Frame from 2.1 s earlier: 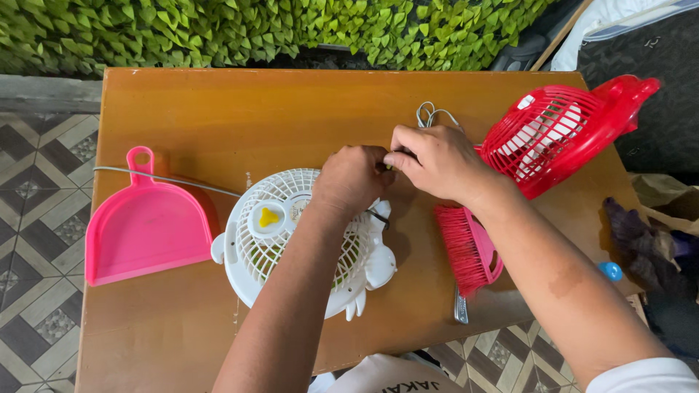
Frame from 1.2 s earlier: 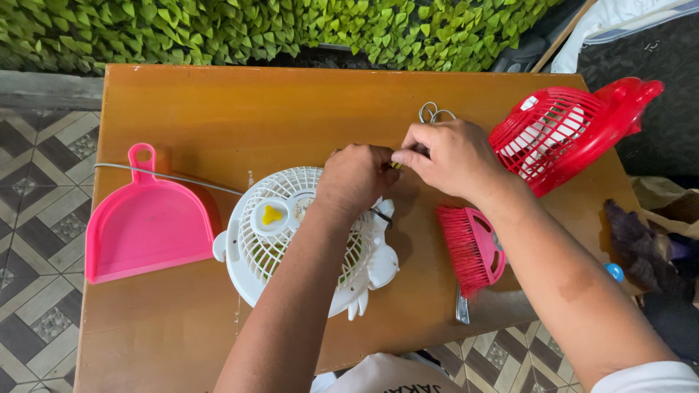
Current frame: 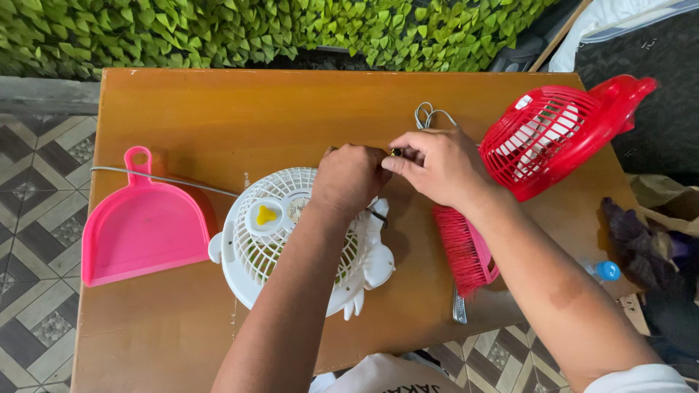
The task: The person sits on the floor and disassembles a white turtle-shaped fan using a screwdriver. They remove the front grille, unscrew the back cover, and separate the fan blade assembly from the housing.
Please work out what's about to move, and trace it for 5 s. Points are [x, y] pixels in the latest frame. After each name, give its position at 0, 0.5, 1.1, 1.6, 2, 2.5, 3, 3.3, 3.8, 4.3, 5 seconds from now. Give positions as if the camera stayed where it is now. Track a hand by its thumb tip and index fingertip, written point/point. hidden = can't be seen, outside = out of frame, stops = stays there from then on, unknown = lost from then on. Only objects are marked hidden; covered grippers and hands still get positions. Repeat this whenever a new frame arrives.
yellow and black screwdriver: [394, 153] [396, 161] [391, 163] [395, 160] [394, 159] [390, 164] [396, 156] [392, 169] [359, 147] [238, 194] [351, 155]
left hand: [389, 172]/[384, 170] [390, 171]/[389, 166] [390, 174]/[386, 168] [388, 173]/[386, 165] [389, 172]/[388, 166] [388, 176]/[382, 170] [388, 173]/[387, 166] [356, 161]/[353, 153] [140, 159]/[131, 159] [117, 176]/[112, 169] [303, 98]/[324, 59]
right hand: [393, 160]/[395, 148] [396, 153]/[389, 141] [395, 157]/[399, 148] [400, 161]/[389, 129] [397, 161]/[392, 143] [395, 160]/[389, 151] [397, 161]/[392, 149] [399, 165]/[390, 155] [368, 140]/[358, 127] [245, 184]/[240, 176] [366, 154]/[355, 144]

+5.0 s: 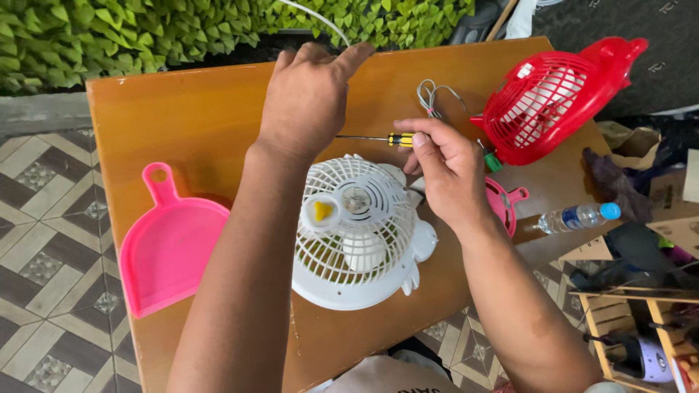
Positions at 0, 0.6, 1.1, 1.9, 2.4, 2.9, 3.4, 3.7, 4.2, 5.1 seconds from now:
white fan body with rear grille and blades: [352, 231] [356, 227] [354, 230] [347, 236] [346, 237] [347, 236] [357, 233] [359, 233] [359, 235] [373, 236]
yellow and black screwdriver: [400, 140] [455, 150] [450, 159] [433, 165] [429, 164] hidden hidden hidden [466, 148] [435, 191]
left hand: [338, 87]/[359, 45] [405, 179]/[374, 160] [410, 204]/[382, 173] [411, 206]/[379, 178] [410, 203]/[379, 178] [409, 202]/[378, 180] [391, 198]/[339, 164] [397, 201]/[356, 161] [392, 220]/[329, 168] [412, 208]/[366, 166]
right hand: [417, 137]/[400, 128] [460, 143]/[456, 142] [452, 150]/[458, 149] [428, 160]/[424, 150] [431, 167]/[403, 147] [426, 163]/[403, 145] [428, 172]/[393, 146] [422, 169]/[395, 136] [457, 144]/[455, 138] [435, 185]/[447, 177]

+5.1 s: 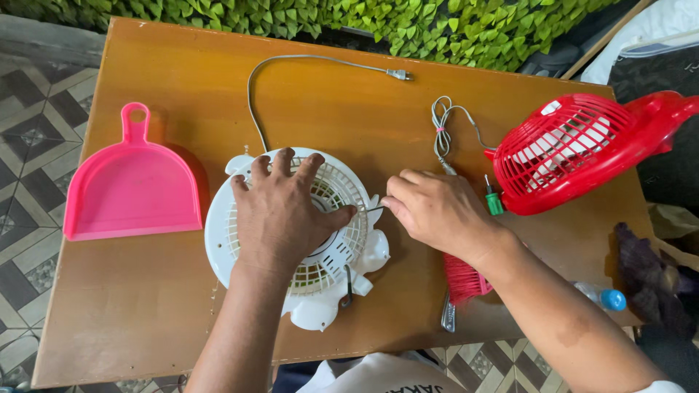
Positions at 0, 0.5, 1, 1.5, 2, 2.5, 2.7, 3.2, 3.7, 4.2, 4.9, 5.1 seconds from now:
white fan body with rear grille and blades: [293, 231] [279, 236] [279, 237] [277, 237] [279, 238] stops
yellow and black screwdriver: [381, 207] [366, 208] [373, 203] [379, 198] [385, 194] [388, 193] [386, 193] [388, 193] [382, 194] [388, 188] [380, 189] [382, 192]
left hand: [350, 217]/[314, 159] [345, 212]/[307, 159] [347, 207]/[321, 164] [381, 205]/[378, 201] [383, 208]/[380, 198] [383, 205]/[376, 198] [377, 203]/[387, 196] [388, 207]/[382, 197] stops
right hand: [383, 200]/[398, 196] [369, 201]/[361, 177] [369, 205]/[343, 153] [379, 193]/[387, 125] [394, 191]/[397, 181] [386, 185]/[395, 175] [393, 188]/[390, 168] [391, 190]/[400, 174] [386, 193]/[393, 183] [392, 190]/[405, 178] [381, 191]/[393, 181] [385, 187]/[395, 179]

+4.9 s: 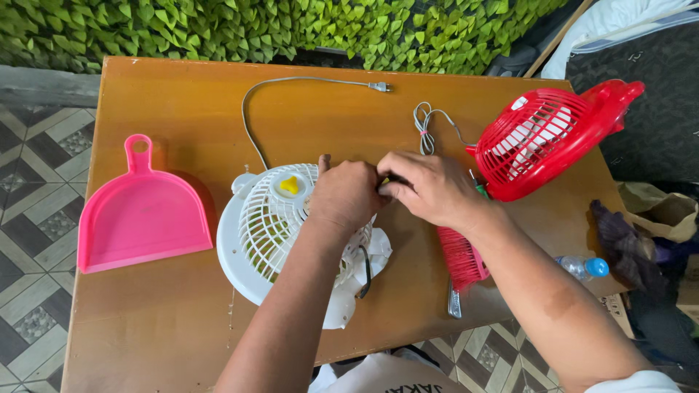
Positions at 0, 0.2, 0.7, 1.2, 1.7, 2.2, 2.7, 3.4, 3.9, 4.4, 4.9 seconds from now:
yellow and black screwdriver: [386, 182] [388, 185] [387, 184] [390, 184] [393, 179] [389, 186] [393, 182] [389, 182] [424, 178] [455, 224] [471, 230]
left hand: [387, 198]/[379, 193] [389, 197]/[383, 192] [392, 199]/[379, 193] [392, 194]/[382, 191] [389, 195]/[385, 190] [391, 197]/[380, 190] [384, 195]/[385, 190] [389, 195]/[380, 190] [389, 191]/[386, 173] [275, 200]/[238, 171] [237, 212]/[226, 191]
right hand: [387, 184]/[396, 174] [390, 180]/[398, 171] [391, 183]/[394, 174] [394, 181]/[398, 172] [395, 182]/[394, 166] [391, 181]/[394, 164] [400, 182]/[396, 166] [392, 183]/[390, 170] [441, 169]/[441, 164] [464, 214]/[469, 206] [384, 232]/[379, 199]

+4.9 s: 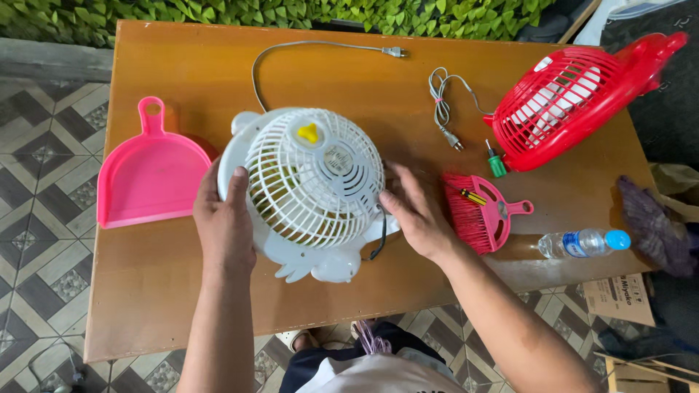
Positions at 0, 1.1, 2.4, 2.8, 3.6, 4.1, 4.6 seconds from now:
white fan body with rear grille and blades: [306, 186] [401, 173] [404, 172] [401, 187] [477, 203] [375, 174] [371, 157]
white front cover with green grille: hidden [397, 155] [348, 84] [243, 95] [642, 151] [629, 184] [636, 192]
left hand: [240, 168]/[231, 152] [445, 236]/[442, 187] [338, 165]/[301, 137] [176, 162]/[164, 140] [598, 155]/[597, 139] [450, 218]/[435, 192] [416, 185]/[412, 182]
right hand: [382, 193]/[380, 164] [459, 193]/[439, 182] [497, 194]/[487, 179] [470, 216]/[484, 194] [675, 229]/outside [640, 237]/[667, 249] [672, 251]/[693, 248]

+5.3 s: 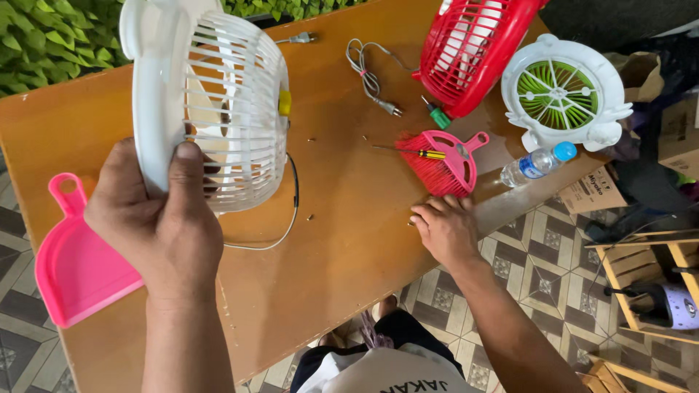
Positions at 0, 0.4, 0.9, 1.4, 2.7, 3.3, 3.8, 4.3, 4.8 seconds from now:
white fan body with rear grille and blades: [210, 109] [202, 118] [223, 123] [244, 120] [70, 133] [4, 154] [24, 140] [162, 98] [254, 100]
small metal screw: [411, 224] [412, 230] [416, 235] [420, 240] hidden hidden hidden [130, 234] [130, 234]
left hand: [188, 147]/[186, 142] [170, 160]/[170, 158] [198, 166]/[197, 167] [227, 160]/[226, 164] [23, 177]/[37, 168] outside [5, 167]/[25, 158] [135, 131]/[150, 132] [255, 131]/[257, 127]
right hand: [413, 218]/[415, 210] [416, 221]/[416, 216] [412, 226]/[412, 221] [424, 237]/[420, 232] [289, 254]/[290, 250] [121, 226]/[113, 195] [271, 177]/[271, 169] [313, 159]/[316, 154] [346, 149]/[345, 134]

